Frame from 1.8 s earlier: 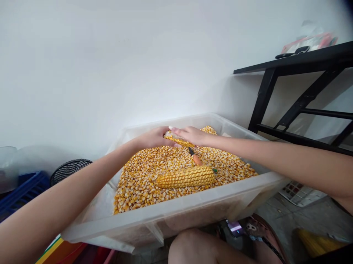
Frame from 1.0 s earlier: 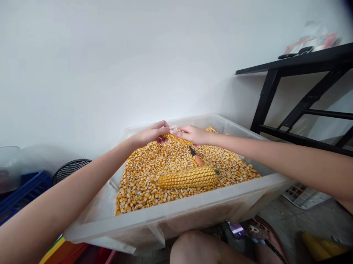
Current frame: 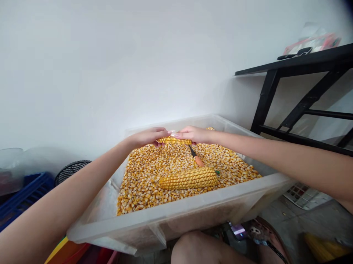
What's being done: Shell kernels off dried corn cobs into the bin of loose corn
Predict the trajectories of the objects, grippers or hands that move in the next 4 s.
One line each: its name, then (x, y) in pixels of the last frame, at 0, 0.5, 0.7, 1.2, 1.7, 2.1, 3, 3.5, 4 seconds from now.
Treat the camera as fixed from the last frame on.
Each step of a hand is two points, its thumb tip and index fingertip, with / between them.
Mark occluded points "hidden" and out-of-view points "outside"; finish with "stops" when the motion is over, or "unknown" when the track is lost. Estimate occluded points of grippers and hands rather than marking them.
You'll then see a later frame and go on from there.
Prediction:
left hand: (171, 135)/(168, 140) (173, 142)/(172, 144) (172, 138)/(170, 143) (170, 136)/(167, 140) (170, 133)/(169, 139) (170, 134)/(170, 139) (177, 135)/(175, 138) (174, 128)/(174, 141) (173, 123)/(174, 136)
right hand: (173, 136)/(178, 143) (177, 140)/(176, 143) (177, 139)/(175, 142) (178, 138)/(172, 139) (178, 135)/(171, 135) (181, 134)/(173, 137) (175, 143)/(176, 141) (171, 139)/(180, 144) (171, 139)/(171, 144)

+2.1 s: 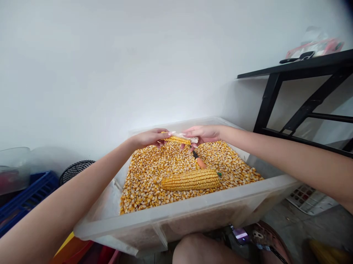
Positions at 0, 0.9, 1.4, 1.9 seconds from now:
left hand: (173, 136)/(173, 141) (180, 136)/(178, 139) (177, 129)/(177, 142) (176, 125)/(177, 137)
right hand: (184, 136)/(175, 138) (178, 144)/(179, 143) (174, 140)/(183, 146) (174, 140)/(174, 145)

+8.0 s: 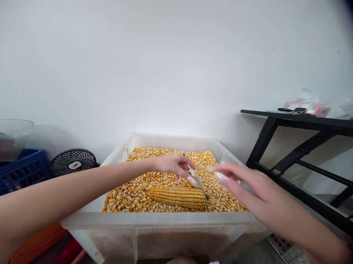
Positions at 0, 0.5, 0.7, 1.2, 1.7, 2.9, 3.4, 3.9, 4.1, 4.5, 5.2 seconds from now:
partly shelled corn cob: (196, 180) (194, 173) (193, 166) (191, 173) (198, 172) (217, 175) (222, 168) (218, 177) (217, 179) (216, 178) (214, 181)
left hand: (191, 181)/(196, 173) (187, 163)/(186, 164) (187, 153)/(187, 153) (190, 159)/(183, 157) (195, 159)/(189, 158) (220, 193)/(207, 185) (208, 176)/(213, 173) (207, 185)/(208, 181) (207, 186)/(207, 181) (206, 185)/(207, 179) (203, 186)/(207, 182)

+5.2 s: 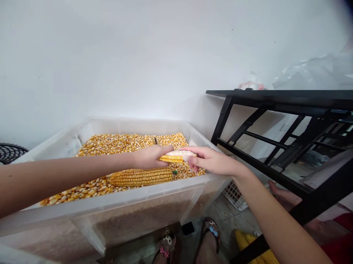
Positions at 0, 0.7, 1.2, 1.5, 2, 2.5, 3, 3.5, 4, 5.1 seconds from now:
partly shelled corn cob: (176, 157) (178, 158) (176, 154) (177, 157) (177, 161) (174, 160) (173, 164) (172, 163) (172, 164) (178, 162)
left hand: (167, 165)/(172, 160) (171, 167)/(173, 163) (172, 164)/(173, 161) (174, 166)/(176, 162) (171, 170)/(178, 165) (171, 167)/(168, 165) (167, 168)/(163, 166) (164, 166)/(160, 164) (163, 166)/(159, 164) (172, 166)/(163, 165)
right hand: (186, 162)/(176, 153) (191, 147)/(189, 161) (186, 153)/(181, 150) (186, 155)/(183, 157) (182, 158)/(192, 169) (174, 160)/(185, 167) (173, 159)/(180, 169) (170, 159)/(176, 168) (172, 160)/(180, 169) (171, 160)/(184, 168)

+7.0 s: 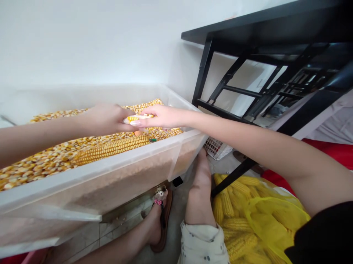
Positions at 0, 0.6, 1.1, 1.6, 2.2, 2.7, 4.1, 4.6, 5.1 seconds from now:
partly shelled corn cob: (138, 120) (139, 123) (138, 122) (135, 117) (135, 122) (138, 124) (133, 123) (129, 120) (106, 118)
left hand: (139, 129)/(131, 125) (140, 131)/(136, 133) (137, 130)/(131, 132) (129, 122)/(124, 126) (129, 128)/(127, 127) (130, 128)/(124, 127) (120, 129)/(116, 127) (118, 124)/(112, 122) (87, 120)/(95, 112)
right hand: (133, 122)/(147, 127) (132, 125)/(149, 128) (128, 125)/(144, 130) (122, 111)/(130, 120) (131, 130)/(141, 128) (139, 133)/(136, 127) (139, 136)/(125, 124) (146, 130)/(123, 112) (124, 145)/(129, 138)

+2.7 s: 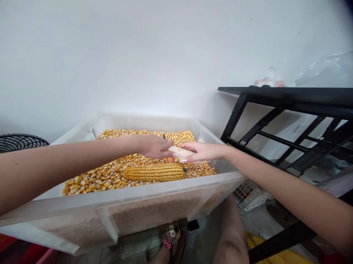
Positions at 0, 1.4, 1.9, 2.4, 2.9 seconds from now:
partly shelled corn cob: (181, 153) (177, 152) (174, 148) (152, 141) (155, 130)
left hand: (175, 156)/(167, 152) (165, 153)/(161, 151) (165, 150)/(158, 146) (141, 140)/(146, 135) (148, 137)/(147, 132)
right hand: (183, 162)/(177, 154) (185, 166)/(171, 151) (187, 159)/(172, 141) (172, 170)/(171, 163) (169, 169)/(169, 168)

